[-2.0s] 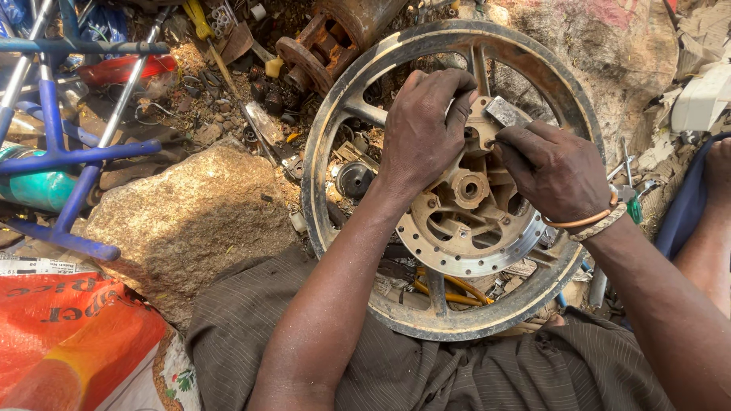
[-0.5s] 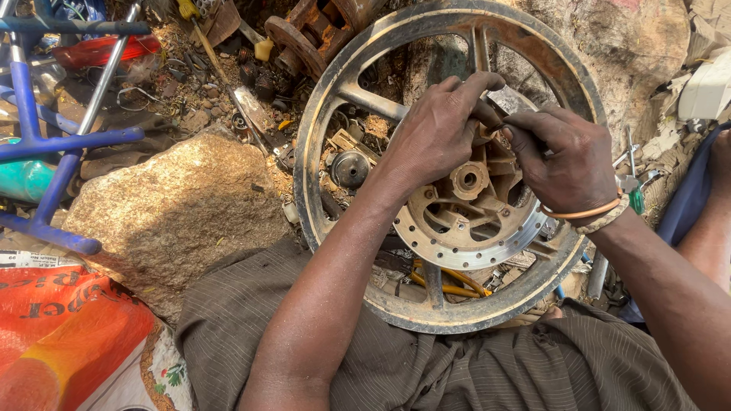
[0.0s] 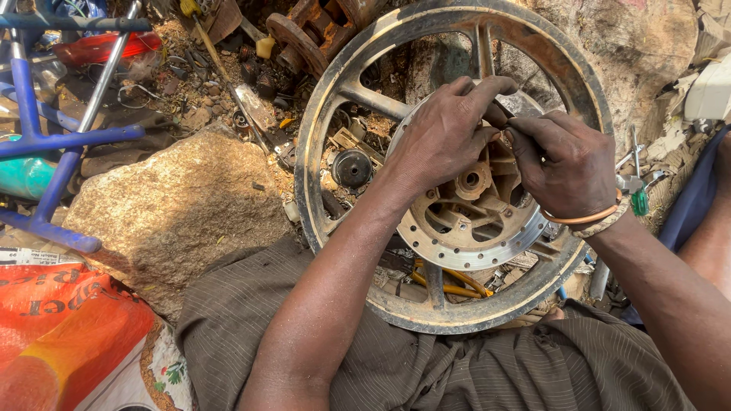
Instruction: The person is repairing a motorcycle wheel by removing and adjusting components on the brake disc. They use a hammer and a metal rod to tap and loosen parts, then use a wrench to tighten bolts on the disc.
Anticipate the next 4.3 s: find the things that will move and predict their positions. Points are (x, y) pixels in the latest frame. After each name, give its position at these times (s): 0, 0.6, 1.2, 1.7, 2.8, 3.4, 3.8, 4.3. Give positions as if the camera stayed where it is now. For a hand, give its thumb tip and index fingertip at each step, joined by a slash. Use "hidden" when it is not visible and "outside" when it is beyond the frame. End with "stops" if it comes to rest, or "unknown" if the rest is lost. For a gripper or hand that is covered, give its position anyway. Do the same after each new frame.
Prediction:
flat steel chisel bar: (525, 110) (524, 111) (525, 114) (528, 111) (521, 107) (598, 123) (542, 192) (550, 189)
thin Allen key: (504, 111) (502, 116) (505, 119) (502, 115) (518, 132) (527, 146) (517, 135) (524, 142)
left hand: (490, 133)/(510, 84) (480, 127)/(507, 83) (483, 129)/(508, 90) (487, 127)/(510, 86) (492, 135)/(501, 122) stops
right hand: (511, 136)/(512, 121) (504, 146)/(508, 132) (512, 147)/(511, 124) (514, 143)/(511, 126) (529, 126)/(530, 115) (582, 111)/(590, 96) (563, 182)/(515, 180) (561, 183)/(522, 172)

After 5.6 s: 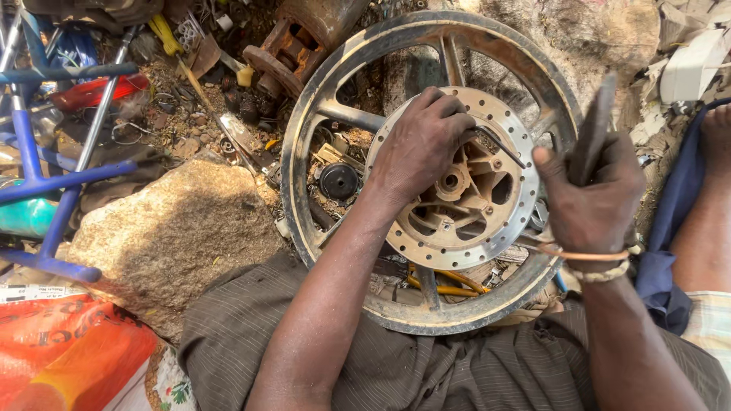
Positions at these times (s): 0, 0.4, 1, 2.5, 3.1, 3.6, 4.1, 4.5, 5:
flat steel chisel bar: (591, 139) (550, 140) (544, 136) (517, 172) (535, 175) (565, 181) (570, 194) (583, 173) (564, 134)
thin Allen key: (500, 145) (487, 141) (490, 140) (490, 133) (500, 139) (506, 137) (494, 145) (501, 145) (493, 144)
right hand: (537, 155)/(569, 156) (506, 163)/(527, 153) (509, 154)/(535, 151) (516, 176)/(499, 170) (534, 177)/(513, 166) (586, 192)/(548, 176) (593, 201)/(556, 185) (551, 178)/(566, 175) (520, 151)/(567, 130)

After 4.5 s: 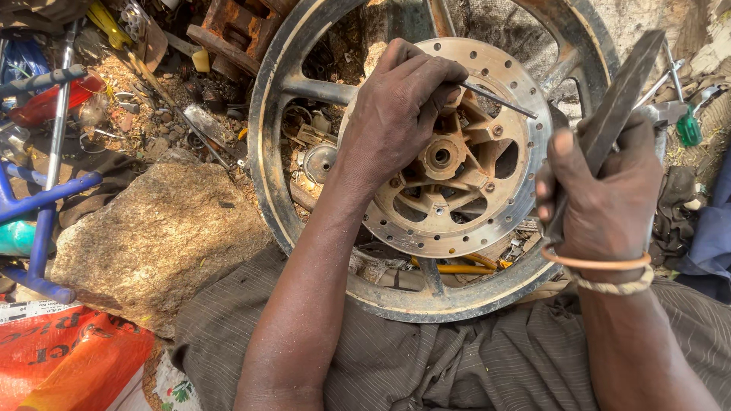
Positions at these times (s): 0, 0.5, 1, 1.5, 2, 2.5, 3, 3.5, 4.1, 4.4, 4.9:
flat steel chisel bar: (605, 126) (579, 76) (573, 73) (594, 77) (506, 121) (539, 114) (593, 151) (525, 189) (533, 193) stops
thin Allen key: (499, 99) (491, 99) (489, 95) (505, 101) (485, 85) (503, 94) (431, 102) (474, 66) (478, 80) (468, 94) (475, 95)
left hand: (453, 91)/(460, 74) (452, 100)/(466, 78) (457, 100)/(461, 78) (465, 101)/(464, 81) (472, 97)/(469, 77) (472, 96)/(470, 78) (464, 85)/(465, 60) (454, 87)/(459, 70) (455, 64)/(454, 47) (385, 15)/outside (393, 12)/outside
right hand: (562, 135)/(587, 127) (524, 104)/(585, 69) (527, 100)/(565, 54) (560, 107)/(606, 64) (502, 147)/(535, 95) (509, 150)/(557, 93) (576, 179)/(618, 129) (518, 216)/(537, 174) (488, 82)/(479, 61) (477, 94)/(483, 78) (480, 97)/(489, 85)

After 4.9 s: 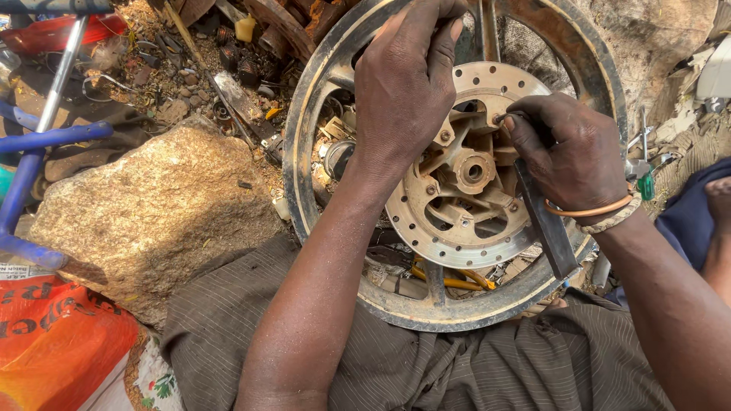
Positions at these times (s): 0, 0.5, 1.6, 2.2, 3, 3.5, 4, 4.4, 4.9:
flat steel chisel bar: (547, 220) (547, 220) (547, 220) (547, 220) (547, 220) (547, 220) (563, 214) (549, 166) (556, 168)
thin Allen key: (503, 120) (502, 120) hidden (503, 128) (528, 107) (548, 104) (546, 104) (551, 102) (543, 107)
left hand: (460, 27)/(458, 13) (464, 31)/(461, 9) (468, 45)/(473, 30) (488, 73)/(494, 70) (504, 122)/(511, 108) (497, 125)/(504, 109) (500, 122)/(505, 108) (498, 125)/(506, 109) (505, 126)/(503, 112)
right hand: (508, 123)/(516, 113) (511, 132)/(515, 116) (540, 128)/(510, 110) (539, 131)/(511, 108) (527, 130)/(532, 101) (540, 151)/(573, 96) (572, 217)/(556, 197) (569, 162)/(540, 164) (570, 163)/(540, 160)

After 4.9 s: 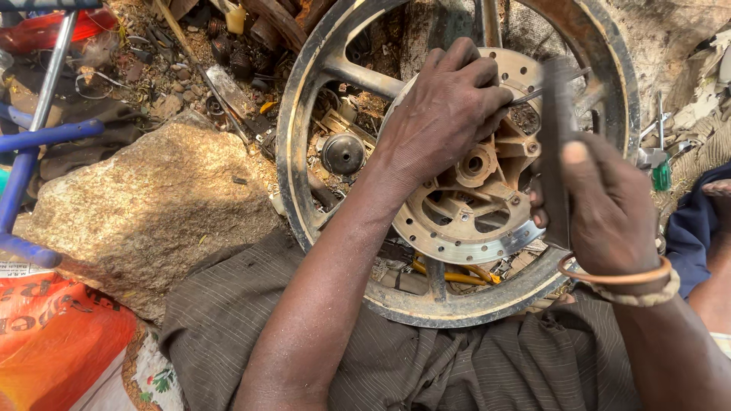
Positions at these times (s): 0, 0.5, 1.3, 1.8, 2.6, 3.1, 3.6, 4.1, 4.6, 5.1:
flat steel chisel bar: (556, 154) (565, 147) (667, 144) (639, 145) (568, 148) (568, 148) (568, 148) (568, 148) (553, 196) (477, 194)
thin Allen key: (545, 90) (542, 91) (470, 40) (491, 133) (456, 127) (450, 125) (472, 129) (492, 131) (492, 133) (500, 133)
left hand: (505, 112)/(503, 97) (505, 116)/(505, 97) (444, 82)/(442, 65) (453, 131)/(465, 117) (386, 40)/(374, 22) (393, 39)/(380, 15) (407, 43)/(399, 24) (453, 141)/(453, 116) (460, 137)/(456, 126) (457, 136)/(456, 124)
right hand: (572, 149)/(541, 147) (566, 151)/(543, 144) (646, 178)/(663, 175) (499, 159)/(534, 108) (461, 129)/(468, 116) (463, 137)/(459, 112) (478, 128)/(462, 113) (551, 162)/(602, 135) (555, 228)/(522, 228) (489, 217)/(454, 220)

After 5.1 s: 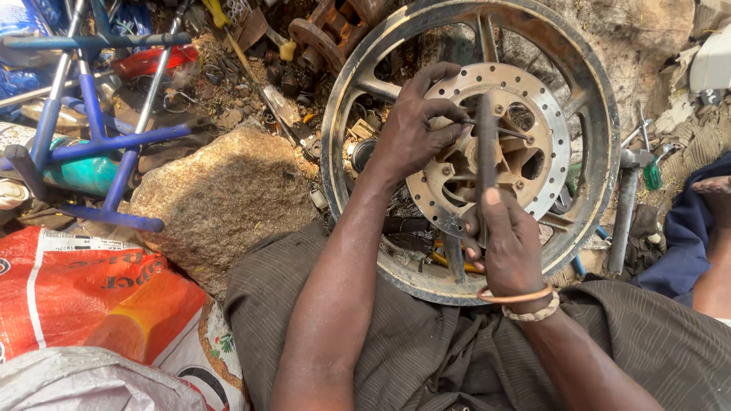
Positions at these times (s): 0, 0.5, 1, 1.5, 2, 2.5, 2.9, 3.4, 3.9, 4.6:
flat steel chisel bar: (487, 166) (488, 164) (485, 161) (502, 151) (714, 144) (590, 165) (580, 176) (580, 176) hidden hidden
thin Allen key: (503, 130) (503, 132) (497, 130) (467, 127) (470, 138) (449, 141) (436, 132) (570, 219) hidden hidden
left hand: (466, 135)/(465, 124) (467, 134)/(464, 125) (463, 135)/(458, 128) (459, 139)/(457, 130) (446, 148)/(447, 126) (445, 154)/(440, 134) (425, 130)/(411, 117) (604, 238)/(571, 212) (687, 330)/(652, 305) (656, 320)/(624, 295)
right hand: (498, 192)/(468, 201) (502, 190)/(474, 202) (495, 194)/(467, 204) (501, 184)/(470, 194) (672, 176)/(642, 185) (583, 177)/(594, 171) (576, 201)/(584, 191) outside outside outside

